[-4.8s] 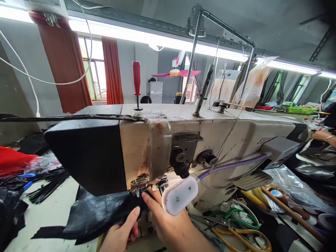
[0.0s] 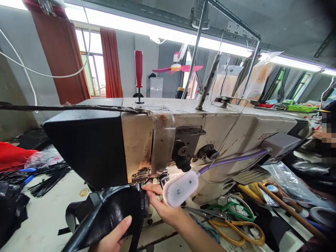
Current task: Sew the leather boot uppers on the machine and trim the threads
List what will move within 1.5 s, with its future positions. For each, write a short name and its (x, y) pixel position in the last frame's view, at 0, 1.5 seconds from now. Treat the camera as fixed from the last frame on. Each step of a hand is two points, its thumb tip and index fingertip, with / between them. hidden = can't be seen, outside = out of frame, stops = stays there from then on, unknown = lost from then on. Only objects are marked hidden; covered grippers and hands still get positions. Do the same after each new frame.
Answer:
black leather boot upper: (108, 216) (100, 213)
left hand: (128, 216)/(122, 198) (136, 194)/(131, 195)

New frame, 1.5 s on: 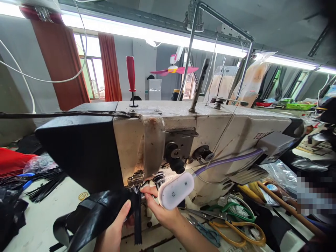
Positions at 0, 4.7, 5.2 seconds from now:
black leather boot upper: (97, 217) outside (137, 246)
left hand: (134, 197)/(129, 198) outside (117, 219)/(122, 220)
right hand: (147, 196)/(141, 192) (155, 251)/outside (165, 245)/(146, 205)

